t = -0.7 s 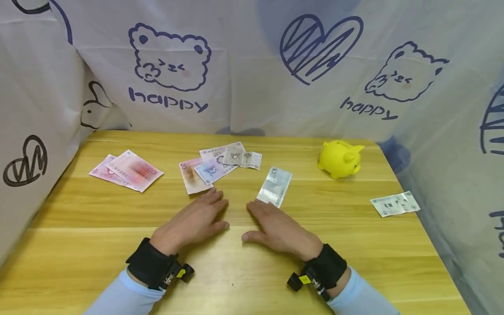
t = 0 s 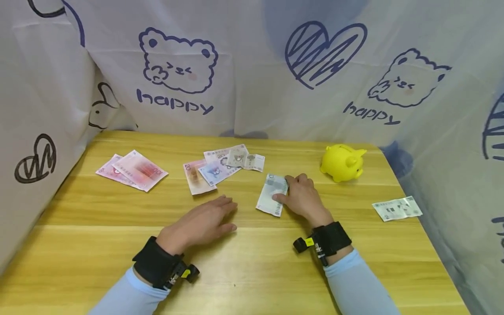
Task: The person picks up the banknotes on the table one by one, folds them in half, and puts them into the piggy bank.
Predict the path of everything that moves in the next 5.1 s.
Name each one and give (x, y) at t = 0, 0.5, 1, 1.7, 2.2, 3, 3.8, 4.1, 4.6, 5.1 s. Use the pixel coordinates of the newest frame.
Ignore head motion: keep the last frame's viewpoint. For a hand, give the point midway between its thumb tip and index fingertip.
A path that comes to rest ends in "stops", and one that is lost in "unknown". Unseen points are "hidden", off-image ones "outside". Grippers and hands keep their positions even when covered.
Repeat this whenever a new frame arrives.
pale green 50-yuan banknote: (272, 195) (263, 200) (241, 183) (243, 174) (241, 206) (242, 187) (242, 173) (241, 166) (251, 184) (252, 195)
left hand: (235, 212) (246, 191) (233, 173) (220, 167) (246, 192) (222, 171) (218, 166) (230, 172) (237, 180) (236, 177)
right hand: (277, 185) (260, 186) (249, 194) (267, 175) (256, 182) (254, 194) (267, 179) (263, 181) stops

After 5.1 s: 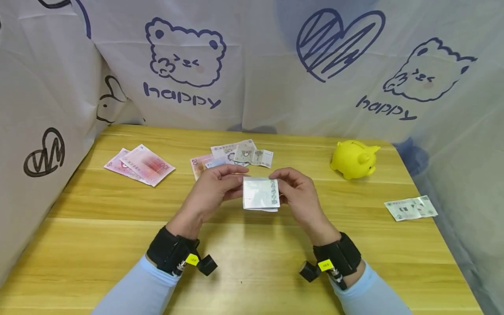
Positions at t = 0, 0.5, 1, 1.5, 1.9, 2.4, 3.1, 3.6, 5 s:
pale green 50-yuan banknote: (261, 192) (259, 194) (251, 187) (256, 178) (256, 186) (255, 184) (256, 187) (257, 181) (258, 190)
left hand: (243, 173) (249, 181) (242, 177) (244, 177) (242, 177) (245, 180) (250, 180) (246, 179) (254, 189)
right hand: (271, 177) (268, 177) (254, 193) (267, 176) (268, 177) (268, 174) (259, 190) (265, 179) (259, 188)

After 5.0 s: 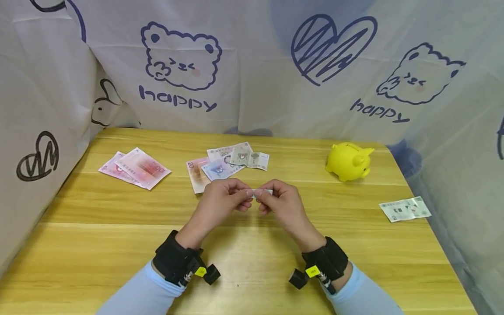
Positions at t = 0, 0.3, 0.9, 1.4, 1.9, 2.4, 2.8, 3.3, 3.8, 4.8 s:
pale green 50-yuan banknote: (254, 192) (254, 192) (253, 191) (253, 183) (247, 181) (246, 181) (245, 182) (246, 181) (262, 161) (294, 129)
yellow piggy bank: (349, 162) (349, 162) (349, 162) (349, 162) (348, 160) (327, 161) (299, 155) (281, 157) stops
left hand: (250, 191) (251, 191) (246, 190) (244, 187) (237, 185) (237, 185) (237, 185) (238, 184) (253, 166) (278, 151)
right hand: (255, 190) (256, 190) (258, 187) (272, 178) (344, 147) (328, 158) (294, 157) (280, 160) (274, 162) (291, 128)

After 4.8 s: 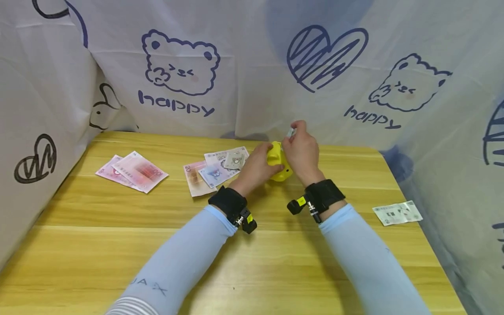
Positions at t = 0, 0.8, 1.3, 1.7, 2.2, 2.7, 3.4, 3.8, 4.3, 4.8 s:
small green 1-yuan banknote: (398, 213) (398, 213) (398, 213) (398, 213) (398, 213) (398, 213) (382, 206) (339, 198) (313, 193) (308, 198)
left hand: (274, 155) (273, 156) (273, 155) (273, 156) (259, 164) (217, 186) stops
right hand: (287, 132) (278, 147) (278, 149) (278, 152) (295, 162) (327, 188) (329, 196) (295, 203) (286, 197) (311, 184)

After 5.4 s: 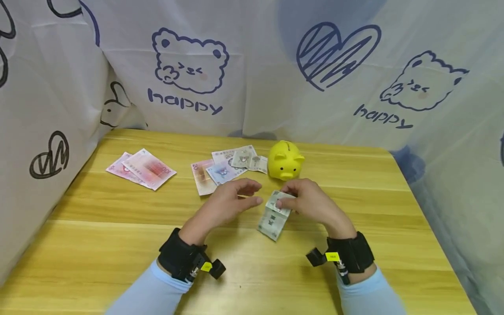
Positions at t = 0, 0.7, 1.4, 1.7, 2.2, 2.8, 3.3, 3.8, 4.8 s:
small green 1-yuan banknote: (276, 215) (252, 192) (249, 185) (251, 190) (250, 185) (251, 177) (251, 178) (251, 177) (251, 182)
left hand: (258, 191) (247, 184) (243, 174) (242, 175) (245, 179) (241, 171) (240, 173) (240, 168) (245, 178)
right hand: (276, 199) (260, 176) (256, 179) (259, 178) (261, 170) (252, 187) (257, 175) (258, 178) (250, 185)

